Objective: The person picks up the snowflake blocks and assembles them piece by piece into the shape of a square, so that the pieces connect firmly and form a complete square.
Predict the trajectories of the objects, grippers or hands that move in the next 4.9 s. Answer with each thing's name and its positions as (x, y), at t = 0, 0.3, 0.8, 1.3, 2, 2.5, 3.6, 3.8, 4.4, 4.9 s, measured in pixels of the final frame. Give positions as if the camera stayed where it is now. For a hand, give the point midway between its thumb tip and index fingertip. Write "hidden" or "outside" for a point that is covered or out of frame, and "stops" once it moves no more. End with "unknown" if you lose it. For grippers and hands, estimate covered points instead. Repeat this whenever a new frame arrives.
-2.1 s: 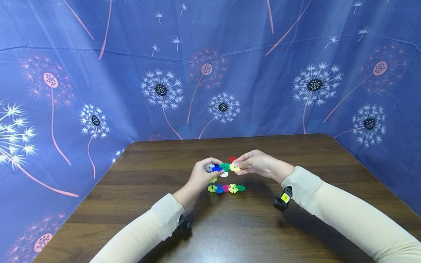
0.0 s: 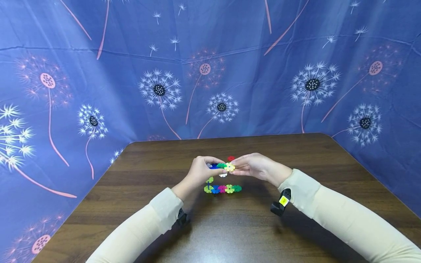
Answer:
right hand: (235, 165) (243, 158) (240, 155) (234, 156) (235, 157) (238, 158) (241, 164) stops

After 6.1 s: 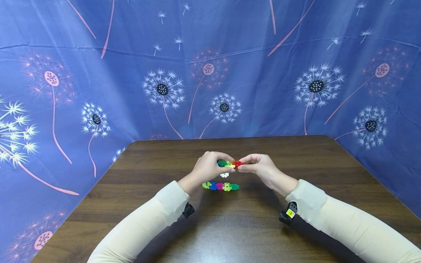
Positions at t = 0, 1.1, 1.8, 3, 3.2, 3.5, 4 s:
multicolored snowflake block assembly: (218, 180) (219, 180) (219, 180) (223, 184) (225, 183) stops
yellow snowflake block: (230, 164) (226, 161) (220, 159) (218, 165) (219, 167) (220, 169) (219, 171)
red snowflake block: (237, 164) (234, 160) (225, 155) (220, 161) (220, 162) (221, 164) (219, 165)
left hand: (239, 167) (237, 163) (228, 159) (224, 165) (224, 166) (225, 169) (223, 170)
right hand: (242, 166) (243, 163) (235, 162) (235, 166) (235, 164) (234, 160) (230, 162)

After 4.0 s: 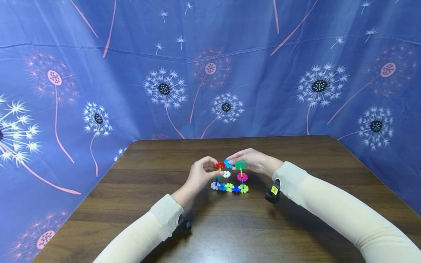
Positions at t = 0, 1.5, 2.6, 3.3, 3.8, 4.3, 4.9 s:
right hand: (232, 162) (228, 168) (230, 164) (235, 164) (233, 168) (230, 173) (232, 175)

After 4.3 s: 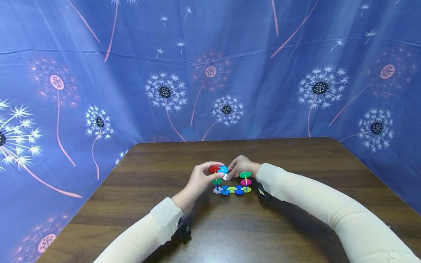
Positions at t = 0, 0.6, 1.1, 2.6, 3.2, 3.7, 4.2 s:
white snowflake block: (226, 177) (227, 176) (229, 174) (231, 169) stops
right hand: (231, 176) (232, 177) (233, 175) (235, 170) (234, 170) (236, 170) (236, 160)

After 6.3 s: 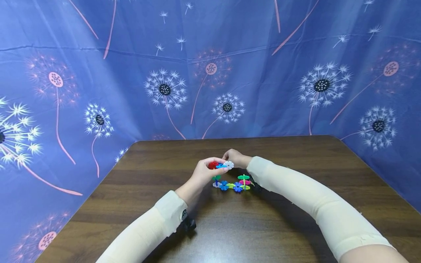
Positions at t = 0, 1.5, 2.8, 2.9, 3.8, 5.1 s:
right hand: (228, 167) (241, 164) (247, 163) (247, 165) (251, 166) (249, 169)

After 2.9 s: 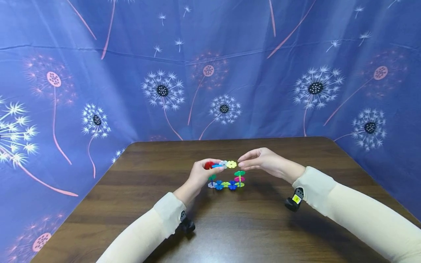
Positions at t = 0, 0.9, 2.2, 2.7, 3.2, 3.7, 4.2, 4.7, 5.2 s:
multicolored snowflake block assembly: (226, 182) (226, 180) (226, 178) (226, 177) (226, 175) (226, 173) (230, 168) (234, 167) (235, 167)
yellow snowflake block: hidden hidden (212, 171) (211, 171) (211, 169) (213, 166) (216, 160) (221, 160) (222, 162)
red snowflake block: (209, 165) (209, 166) (209, 166) (209, 166) (211, 163) (212, 159) (215, 153) (222, 154) (222, 158)
light blue snowflake block: (217, 166) (216, 166) (218, 167) (217, 166) (218, 163) (219, 160) (222, 154) (227, 154) (228, 158)
white snowflake block: (224, 164) (224, 165) (224, 166) (224, 166) (225, 163) (226, 159) (229, 153) (233, 155) (233, 158)
yellow snowflake block: (232, 164) (231, 165) (231, 166) (232, 166) (232, 164) (233, 159) (236, 154) (240, 155) (239, 158)
left hand: (227, 166) (226, 166) (227, 167) (224, 168) (215, 176) (215, 173) (219, 167) (224, 166) (224, 166)
right hand: (243, 165) (247, 166) (245, 169) (246, 175) (246, 175) (246, 171) (249, 165) stops

